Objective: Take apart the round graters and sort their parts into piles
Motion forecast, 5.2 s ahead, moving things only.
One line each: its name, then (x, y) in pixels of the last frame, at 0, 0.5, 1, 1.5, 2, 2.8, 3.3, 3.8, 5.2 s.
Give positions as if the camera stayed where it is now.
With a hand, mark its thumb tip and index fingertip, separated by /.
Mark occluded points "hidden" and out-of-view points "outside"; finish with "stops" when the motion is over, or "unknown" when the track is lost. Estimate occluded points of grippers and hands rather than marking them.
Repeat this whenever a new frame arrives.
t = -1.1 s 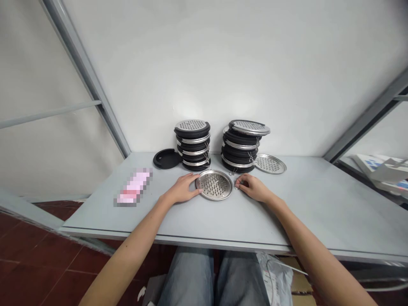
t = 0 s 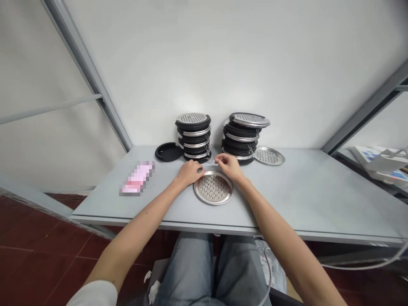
left hand: (206, 170)/(204, 170) (205, 182)/(204, 172) (206, 194)/(209, 169) stops
right hand: (215, 159)/(214, 161) (216, 168)/(215, 170) (215, 168)/(214, 169) (214, 171)/(212, 171) (213, 171)/(211, 173) (212, 171)/(210, 172) (213, 171)/(214, 173) (214, 170)/(214, 173) (215, 166)/(214, 166)

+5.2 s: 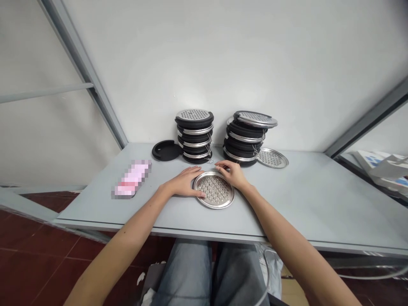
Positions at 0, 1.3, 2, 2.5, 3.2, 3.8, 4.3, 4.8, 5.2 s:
right hand: (217, 167)/(215, 167) (216, 173)/(216, 174) (217, 171)/(217, 174) (219, 167)/(220, 169) (215, 174)/(214, 176) (216, 174)/(215, 176) (217, 172)/(217, 175) (224, 168)/(223, 169) (224, 167)/(222, 167)

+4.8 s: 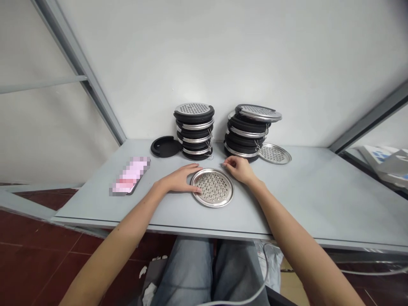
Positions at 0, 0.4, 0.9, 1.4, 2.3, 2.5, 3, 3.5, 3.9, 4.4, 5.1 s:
shallow round steel tray: (212, 188) (209, 183) (209, 180) (210, 179) (210, 177) (210, 177) (209, 178) (210, 186) (211, 184) (221, 184) (211, 177)
flat perforated steel disc: (212, 187) (209, 182) (209, 179) (210, 178) (210, 177) (210, 176) (210, 176) (214, 169) (216, 163) (209, 168) (184, 159)
left hand: (201, 194)/(204, 167) (198, 184)/(201, 165) (198, 176)/(201, 167) (199, 176)/(202, 167) (199, 176)/(202, 165) (199, 175)/(201, 165) (197, 171)/(201, 161) (203, 183)/(203, 162) (206, 182)/(199, 151) (211, 190)/(205, 150) (189, 174)/(184, 147)
right hand: (224, 164)/(224, 165) (225, 163)/(222, 164) (220, 169)/(218, 171) (221, 169)/(219, 172) (221, 166)/(219, 167) (221, 165)/(219, 167) (221, 164)/(219, 159) (227, 162)/(230, 158) (228, 154)/(234, 151) (220, 159)/(223, 153) (221, 158)/(222, 157)

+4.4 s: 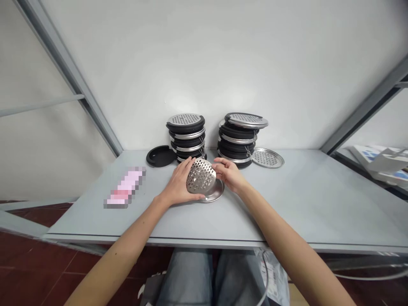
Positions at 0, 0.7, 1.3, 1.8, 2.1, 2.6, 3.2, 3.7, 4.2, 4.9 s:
shallow round steel tray: (214, 192) (204, 185) (204, 185) (209, 184) (205, 179) (202, 186) (205, 191) (258, 189) (267, 189) (276, 186)
flat perforated steel disc: (201, 177) (177, 169) (171, 180) (173, 180) (172, 178) (167, 181) (167, 181) (169, 179) (168, 181) (165, 179)
left hand: (205, 198)/(196, 159) (183, 183)/(177, 157) (177, 191)/(169, 167) (181, 188)/(178, 170) (183, 180)/(182, 165) (197, 211)/(195, 170) (197, 214)/(199, 175) (184, 181)/(183, 170) (185, 182)/(184, 174) (181, 178)/(181, 175)
right hand: (211, 167)/(214, 161) (213, 165)/(214, 165) (213, 176)/(210, 171) (217, 167)/(215, 163) (216, 164)/(217, 161) (212, 169)/(212, 166) (212, 173)/(212, 171) (261, 170)/(263, 169) (257, 171)/(255, 170) (271, 170)/(275, 163)

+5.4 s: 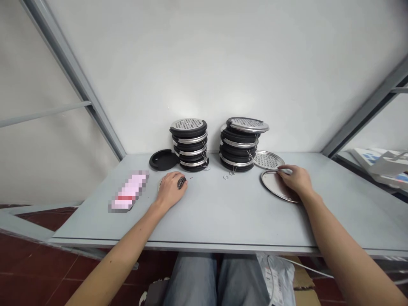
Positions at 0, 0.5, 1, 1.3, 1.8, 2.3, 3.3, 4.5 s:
black round grater cover: (189, 132) (189, 132) (189, 132) (189, 132) (189, 132) (191, 130) (192, 128) (217, 181)
round steel grater with wire clip: (188, 124) (188, 124) (188, 124) (188, 124) (188, 124) (189, 123) (190, 122) (217, 170)
left hand: (185, 182)/(186, 179) (190, 184)/(192, 181) (186, 184)/(184, 174) (181, 183)/(180, 175) (183, 160)/(184, 152) (185, 134)/(187, 126) (186, 133)/(192, 127) (195, 187)/(206, 176)
right hand: (278, 171)/(277, 169) (278, 164)/(275, 162) (222, 176)/(219, 174) (221, 177)/(219, 176) (218, 178)/(215, 176) (223, 174)/(220, 177) (225, 176)/(225, 170) (240, 156)/(222, 167)

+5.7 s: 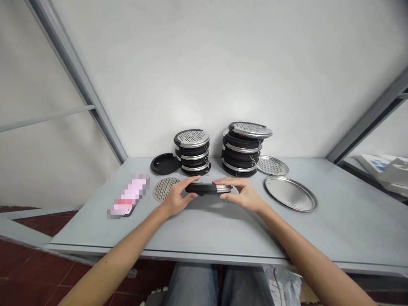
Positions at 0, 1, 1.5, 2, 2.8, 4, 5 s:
black round grater cover: (205, 189) (205, 189) (204, 187) (177, 168) (187, 185) (171, 176) (168, 156)
left hand: (197, 195)/(200, 177) (199, 196)/(202, 184) (189, 187)/(192, 179) (156, 167)/(162, 166) (188, 194)/(187, 185) (157, 196)/(157, 184) (176, 153)/(172, 153)
right hand: (221, 196)/(215, 184) (224, 191)/(215, 182) (234, 182)/(226, 179) unknown

